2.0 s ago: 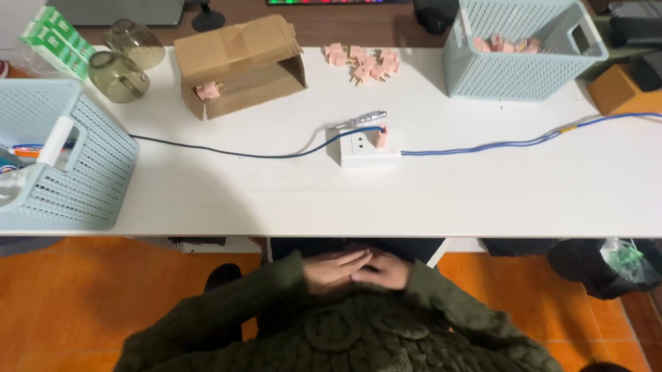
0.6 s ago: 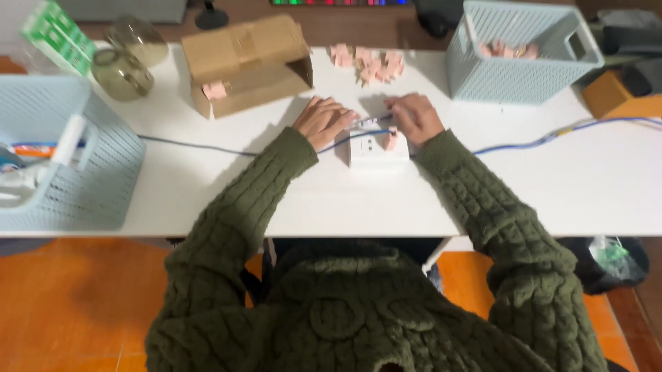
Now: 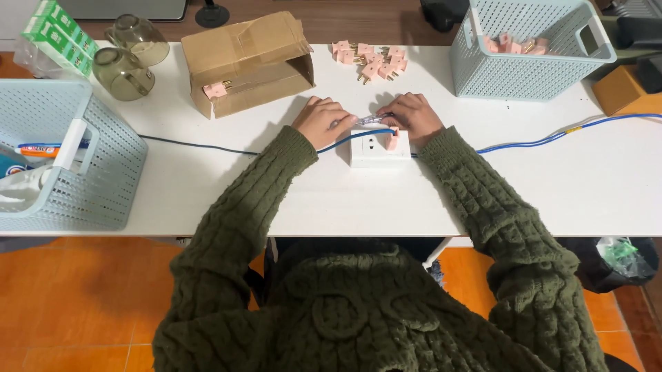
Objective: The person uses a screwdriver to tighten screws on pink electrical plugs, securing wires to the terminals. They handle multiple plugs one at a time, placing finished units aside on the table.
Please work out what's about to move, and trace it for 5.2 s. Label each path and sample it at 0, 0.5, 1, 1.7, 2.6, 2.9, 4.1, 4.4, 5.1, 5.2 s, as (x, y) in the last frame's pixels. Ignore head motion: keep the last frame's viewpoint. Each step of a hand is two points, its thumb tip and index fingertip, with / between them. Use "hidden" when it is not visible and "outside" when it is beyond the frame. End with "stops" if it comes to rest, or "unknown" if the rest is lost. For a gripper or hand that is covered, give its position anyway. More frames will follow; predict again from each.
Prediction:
left hand: (354, 120)/(353, 120) (366, 163)/(371, 122) (321, 85)/(337, 97) (326, 85)/(321, 101) (344, 124)/(347, 107) (343, 124)/(348, 111) (341, 126)/(346, 117) (339, 127)/(351, 111) (339, 128)/(350, 119) (339, 128)/(350, 118)
right hand: (378, 124)/(380, 113) (388, 107)/(387, 101) (404, 94)/(403, 96) (402, 89)/(406, 95) (385, 113)/(385, 106) (384, 115)/(386, 107) (384, 118)/(383, 110) (384, 117)/(381, 104) stops

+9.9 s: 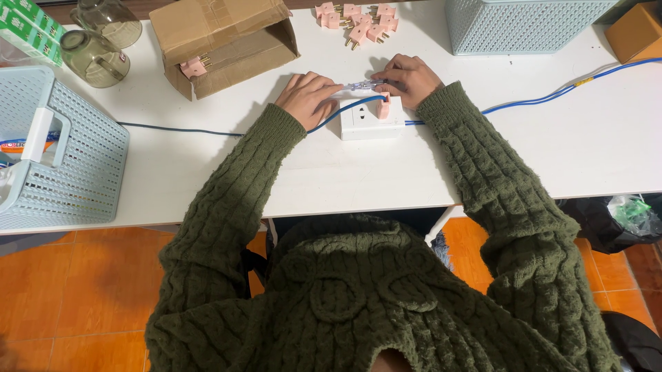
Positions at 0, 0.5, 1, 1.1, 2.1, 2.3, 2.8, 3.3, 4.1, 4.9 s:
left hand: (328, 103)/(342, 88) (327, 103)/(342, 87) (327, 102)/(342, 88) (327, 102)/(342, 88) (327, 103)/(342, 88) (329, 107)/(340, 93) (331, 105)/(340, 93) (349, 108)/(353, 73) (364, 132)/(363, 96) (364, 130)/(365, 74)
right hand: (376, 87)/(371, 74) (376, 88)/(370, 73) (376, 88)/(370, 73) (376, 87)/(370, 73) (376, 88)/(371, 74) (374, 91)/(374, 79) (374, 90)/(372, 78) (377, 84)/(370, 73) (381, 71)/(377, 65) (364, 115)/(362, 70)

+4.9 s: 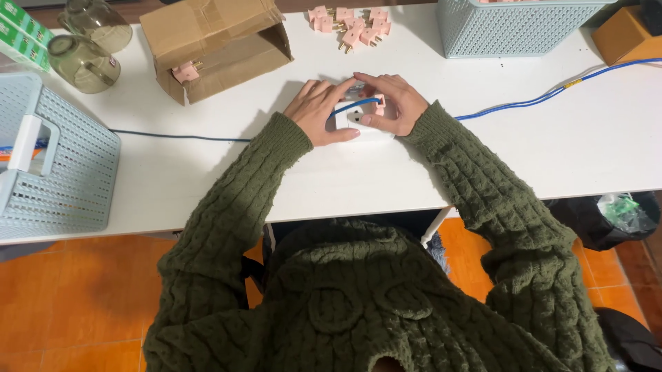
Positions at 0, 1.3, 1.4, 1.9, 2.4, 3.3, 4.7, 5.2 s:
left hand: (357, 138)/(356, 83) (359, 127)/(357, 81) (358, 129)/(356, 90) (356, 131)/(353, 100) (356, 131)/(354, 98) (356, 133)/(348, 101) stops
right hand: (357, 124)/(354, 79) (361, 113)/(359, 87) (362, 115)/(358, 94) (364, 111)/(367, 104) (365, 114)/(367, 100) (367, 98)/(381, 103) (369, 107)/(367, 102) (370, 125)/(364, 97)

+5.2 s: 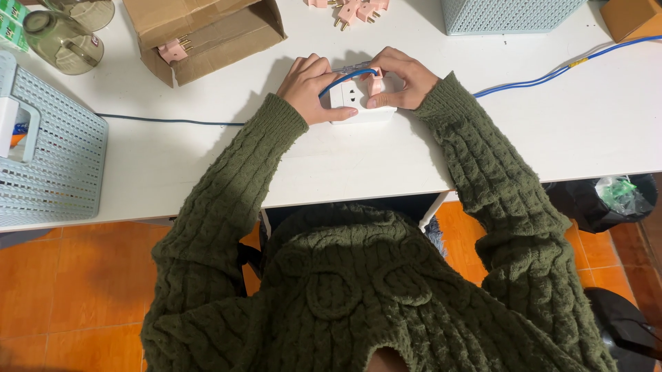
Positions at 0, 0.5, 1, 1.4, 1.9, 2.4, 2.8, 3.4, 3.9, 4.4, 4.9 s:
clear-handled tester screwdriver: (352, 68) (352, 68) (352, 68) (352, 68) (352, 68) (355, 56) (357, 48) (360, 37) (377, 45) (365, 60) (354, 73)
pink plug with blue cable: (374, 82) (373, 85) (334, 24) (332, 38) (344, 49) (349, 62) (344, 70) (337, 88) (344, 96) (342, 101) (343, 103)
white socket box: (363, 101) (362, 100) (375, 69) (404, 36) (411, 39) stops
left hand: (353, 113)/(343, 80) (349, 96)/(344, 74) (293, 52)/(300, 57) (295, 52)/(302, 59) (312, 58)/(308, 42) (337, 76)/(332, 51) (339, 79)/(339, 59) (328, 95)/(329, 89) (333, 106)/(347, 95) (346, 109)/(338, 87) (349, 110)/(338, 85)
right hand: (368, 105)/(362, 76) (370, 121)/(356, 66) (379, 92)/(375, 52) (398, 49)/(413, 7) (339, 58)/(336, 41) (344, 77)/(344, 45) (344, 87)/(347, 45) (370, 51)/(375, 46) (382, 35)/(375, 33) (359, 67)/(357, 52) (348, 83)/(351, 67)

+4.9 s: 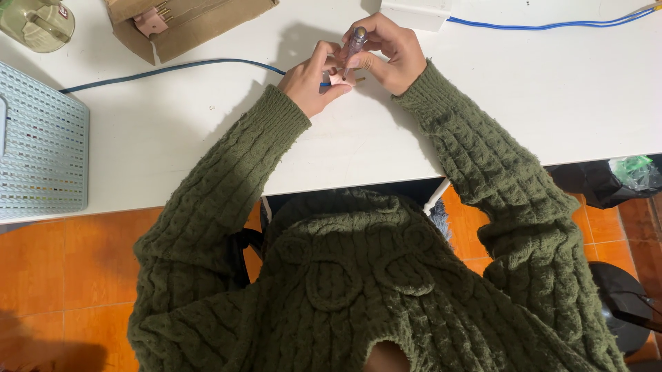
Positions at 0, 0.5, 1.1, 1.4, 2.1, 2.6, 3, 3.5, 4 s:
left hand: (349, 87)/(337, 60) (350, 81)/(345, 66) (355, 76)/(340, 78) stops
right hand: (348, 58)/(351, 39) (346, 52)/(340, 24) (339, 34)/(340, 21) (353, 35)/(342, 17) (346, 45)/(337, 23) (345, 44)/(338, 22) (347, 44)/(340, 21) (351, 39)/(343, 10) (353, 39)/(342, 12)

